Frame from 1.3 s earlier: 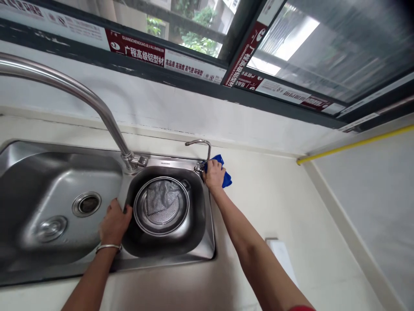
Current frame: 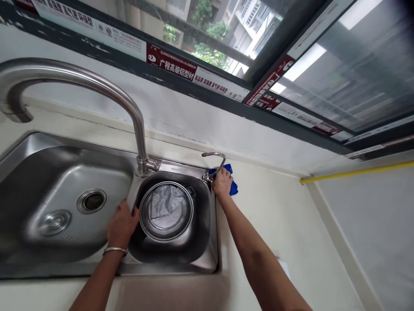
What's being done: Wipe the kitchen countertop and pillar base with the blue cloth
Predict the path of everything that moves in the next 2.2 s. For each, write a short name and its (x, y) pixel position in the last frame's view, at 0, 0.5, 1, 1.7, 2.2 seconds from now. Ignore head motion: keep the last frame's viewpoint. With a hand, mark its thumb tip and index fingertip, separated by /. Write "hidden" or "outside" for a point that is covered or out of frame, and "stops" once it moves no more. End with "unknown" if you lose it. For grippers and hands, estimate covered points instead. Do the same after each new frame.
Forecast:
blue cloth: (226, 179) (227, 197) (230, 234) (227, 190) (228, 185)
right hand: (213, 177)/(217, 169) (213, 195)/(216, 187) (215, 232)/(217, 219) (213, 187)/(216, 179) (214, 182)/(215, 175)

